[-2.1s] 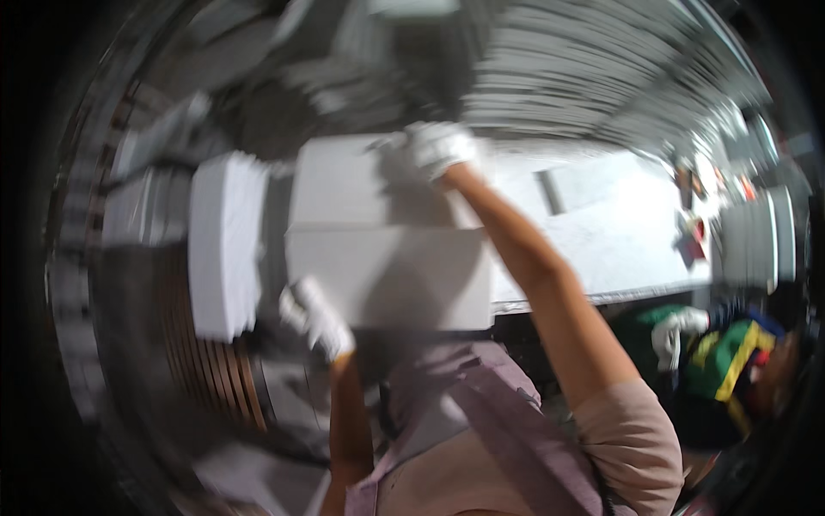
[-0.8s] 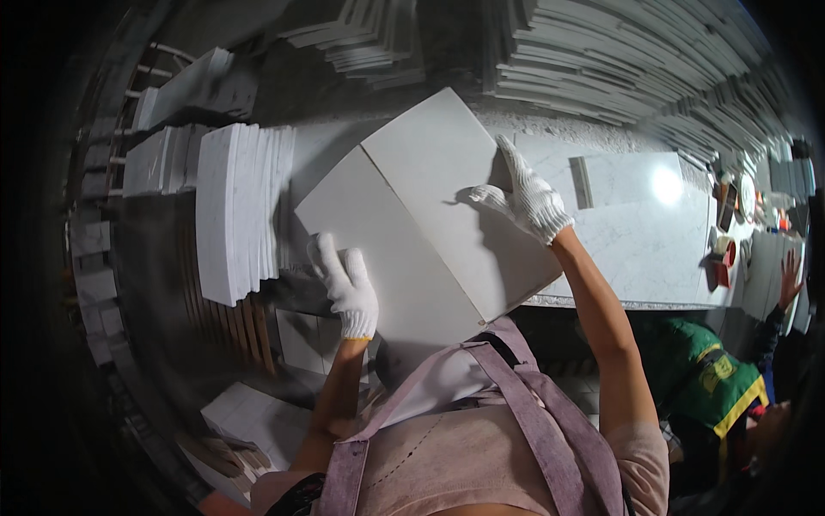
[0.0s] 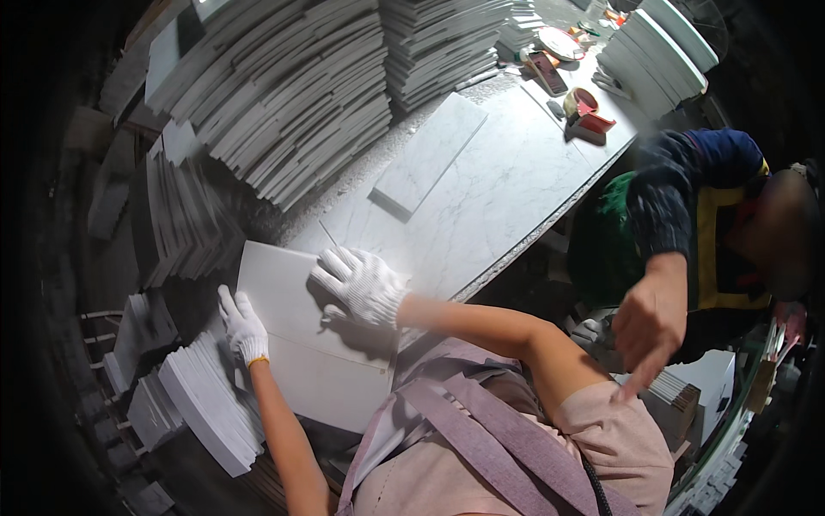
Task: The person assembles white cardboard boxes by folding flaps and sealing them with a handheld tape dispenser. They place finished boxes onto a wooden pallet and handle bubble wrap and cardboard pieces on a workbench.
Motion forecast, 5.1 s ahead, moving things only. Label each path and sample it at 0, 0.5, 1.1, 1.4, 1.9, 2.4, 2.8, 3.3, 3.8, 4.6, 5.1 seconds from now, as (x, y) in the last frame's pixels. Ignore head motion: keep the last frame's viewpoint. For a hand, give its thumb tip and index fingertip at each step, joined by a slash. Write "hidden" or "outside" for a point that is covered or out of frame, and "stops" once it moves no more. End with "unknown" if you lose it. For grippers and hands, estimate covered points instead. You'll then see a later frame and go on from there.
white cardboard box: (316, 338) (312, 340) (303, 354) (302, 357) (303, 351) (311, 340) (321, 334) (329, 327) (339, 319) (340, 320) (315, 333)
red tape dispenser: (585, 116) (585, 116) (579, 112) (590, 126) (582, 140) (490, 193) (367, 308) (338, 338) (315, 358) (340, 359) (352, 376)
left hand: (237, 293)/(222, 287) (235, 296)/(229, 295) (232, 306)/(226, 304) (232, 308)/(226, 306) (232, 304)/(227, 303) (235, 296)/(228, 295) (241, 292)/(236, 293) (244, 288)/(239, 296) (244, 288)/(238, 294) (245, 289)/(238, 292) (315, 390)/(315, 365)
right hand: (330, 316)/(320, 272) (521, 179)/(537, 161) (592, 125)/(588, 106) (589, 142)/(593, 121) (579, 153)/(596, 140) (515, 198)/(475, 189) (382, 345)/(362, 294) (344, 374)/(343, 328) (321, 390)/(330, 363) (343, 390)/(341, 358) (360, 407)/(355, 370)

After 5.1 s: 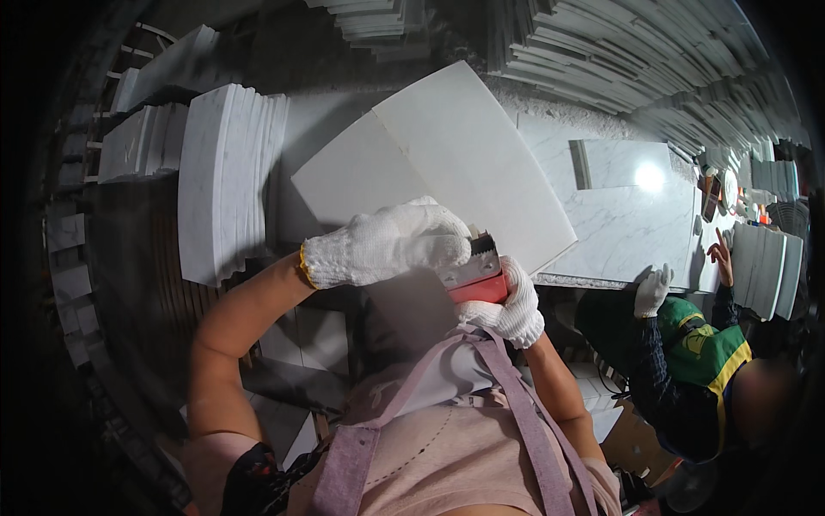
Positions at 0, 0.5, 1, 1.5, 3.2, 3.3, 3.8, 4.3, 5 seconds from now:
white cardboard box: (432, 200) (432, 200) (432, 200) (432, 200) (432, 200) (432, 200) (436, 206) (411, 195) (422, 196)
red tape dispenser: (474, 273) (466, 279) (473, 280) (475, 280) (463, 252) (449, 231) (430, 186) stops
left hand: (449, 263)/(460, 235) (432, 237)/(441, 229) (436, 269)/(453, 251) (446, 262)/(460, 239) (367, 108)/(368, 102) (349, 74)/(351, 75) (366, 107)/(367, 107) (349, 93)/(357, 107) (362, 79)/(370, 95)
right hand: (454, 311)/(471, 269) (449, 328)/(463, 293) (449, 334)/(463, 300) (452, 328)/(466, 294) (448, 284)/(464, 253) (439, 263)/(463, 237) (424, 217)/(456, 204) (416, 217)/(443, 210) (416, 215)/(441, 207)

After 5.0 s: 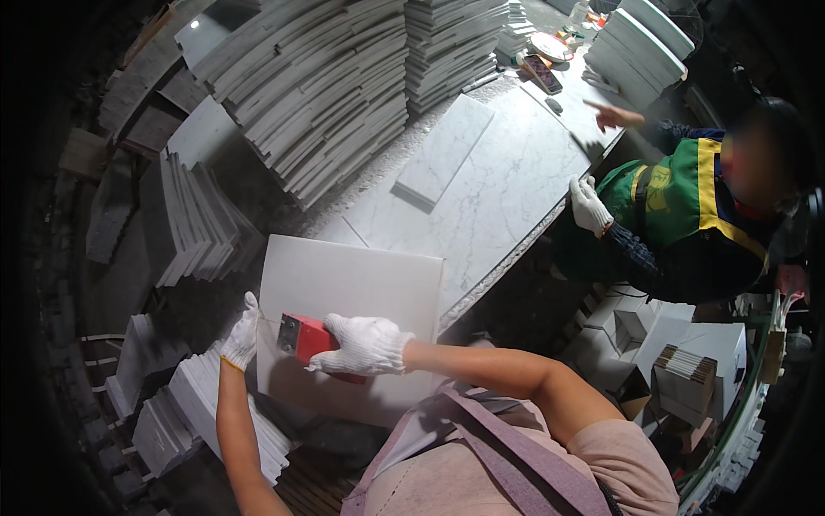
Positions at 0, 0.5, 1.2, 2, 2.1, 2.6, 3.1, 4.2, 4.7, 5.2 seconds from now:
white cardboard box: (351, 326) (348, 328) (352, 330) (349, 331) (349, 330) (350, 335) (354, 334) (363, 351) (357, 343) (364, 356)
red tape dispenser: (309, 341) (309, 341) (310, 342) (313, 338) (314, 339) (312, 334) (318, 340) (514, 351) (464, 333) (465, 330)
left hand: (243, 295)/(262, 295) (244, 279)/(271, 285) (252, 275)/(279, 279) (260, 264)/(267, 276) (259, 263)/(265, 278) (256, 263)/(260, 278) (259, 260)/(260, 278) (423, 317)/(387, 291) (435, 335)/(417, 303) (426, 335)/(424, 304)
right hand: (315, 366)/(337, 340) (314, 366)/(337, 340) (314, 365)/(337, 339) (317, 358)/(340, 332) (315, 360)/(339, 332) (318, 356)/(341, 335) (310, 361)/(339, 332) (526, 367)/(524, 342) (460, 359)/(471, 333) (459, 358)/(468, 338)

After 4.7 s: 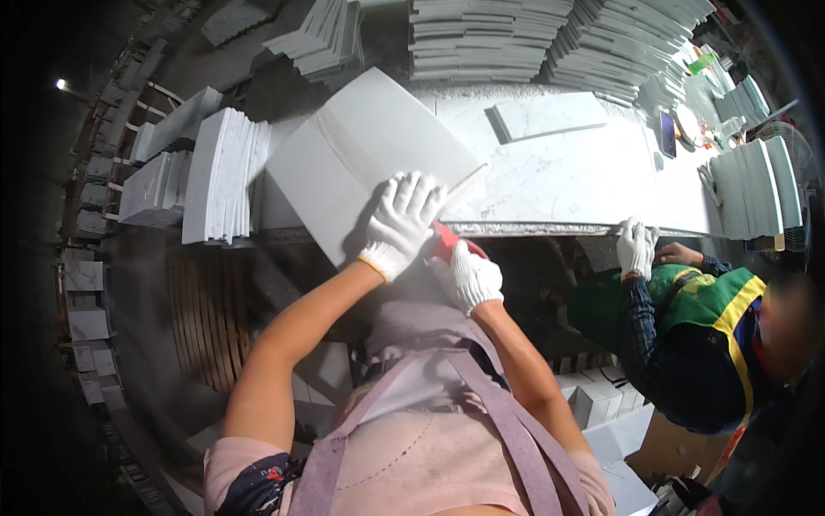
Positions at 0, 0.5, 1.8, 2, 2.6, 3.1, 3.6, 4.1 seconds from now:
white cardboard box: (371, 168) (368, 173) (371, 177) (369, 176) (367, 174) (377, 171) (380, 188) (374, 180)
red tape dispenser: (455, 249) (458, 248) (464, 288) (456, 272) (483, 303) (531, 212) (521, 166) (526, 176)
left hand: (431, 230)/(440, 186) (425, 220)/(445, 192) (437, 244)/(440, 237) (432, 244)/(437, 229) (415, 253)/(424, 229) (393, 196)/(392, 165) (344, 109)/(332, 98) (348, 99)/(346, 111)
right hand: (434, 264)/(460, 254) (433, 264)/(454, 256) (464, 301)/(481, 293) (450, 280)/(469, 281) (476, 313)/(494, 314) (514, 232)/(536, 229) (506, 185)/(520, 174) (429, 240)/(449, 228)

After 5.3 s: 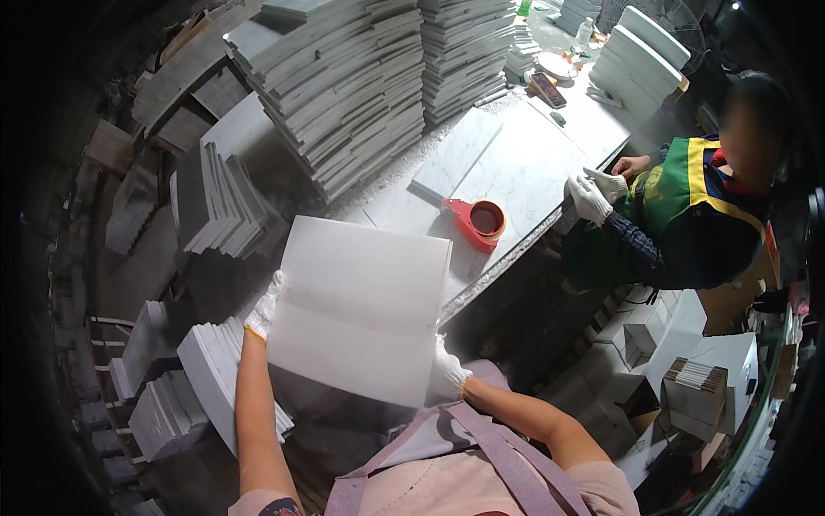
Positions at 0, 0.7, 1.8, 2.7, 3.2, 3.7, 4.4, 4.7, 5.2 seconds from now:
white cardboard box: (361, 310) (386, 316) (387, 314) (386, 323) stops
left hand: (277, 274)/(301, 278) (298, 322)/(320, 321) (290, 256)/(301, 259) (289, 243)/(314, 254) (292, 249)/(317, 260) (303, 254)/(321, 264) (303, 247)/(317, 266) (304, 252)/(313, 267) (302, 251)/(306, 267)
right hand: (431, 339)/(411, 342) (464, 323)/(445, 322) (458, 322)/(446, 329) (490, 331)/(464, 333) (451, 340)/(469, 329) (463, 350)/(466, 332) (484, 330)/(461, 338) (471, 319)/(451, 337) (464, 296)/(447, 300)

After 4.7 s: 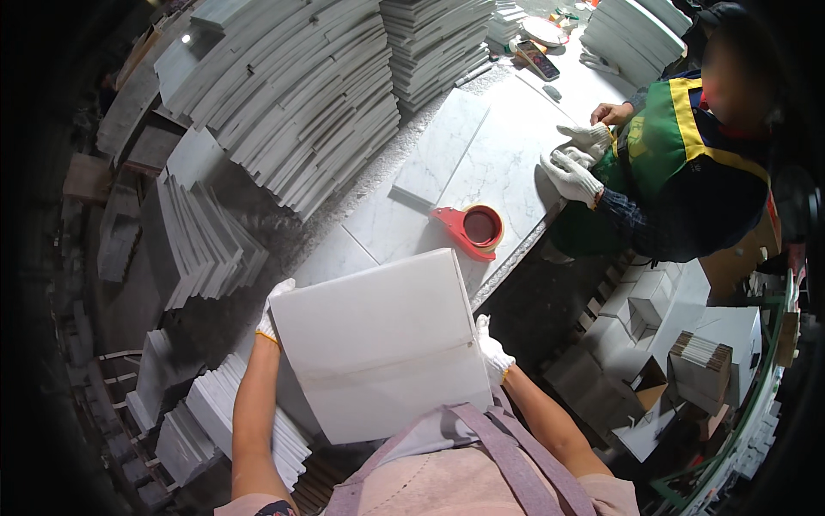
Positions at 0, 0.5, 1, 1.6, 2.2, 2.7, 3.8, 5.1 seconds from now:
white cardboard box: (383, 348) (384, 347) (384, 348) (408, 367) (458, 442) (450, 484) outside outside
left hand: (288, 278)/(300, 295) (286, 277)/(293, 293) (283, 275)/(297, 291) (289, 345)/(308, 351) (372, 501)/(385, 500) outside outside outside
right hand: (473, 321)/(454, 339) (463, 309)/(446, 310) (458, 316)/(449, 305) (472, 311)/(456, 310) (468, 354)/(462, 358) (426, 420)/(431, 417) (335, 496)/(348, 491) outside

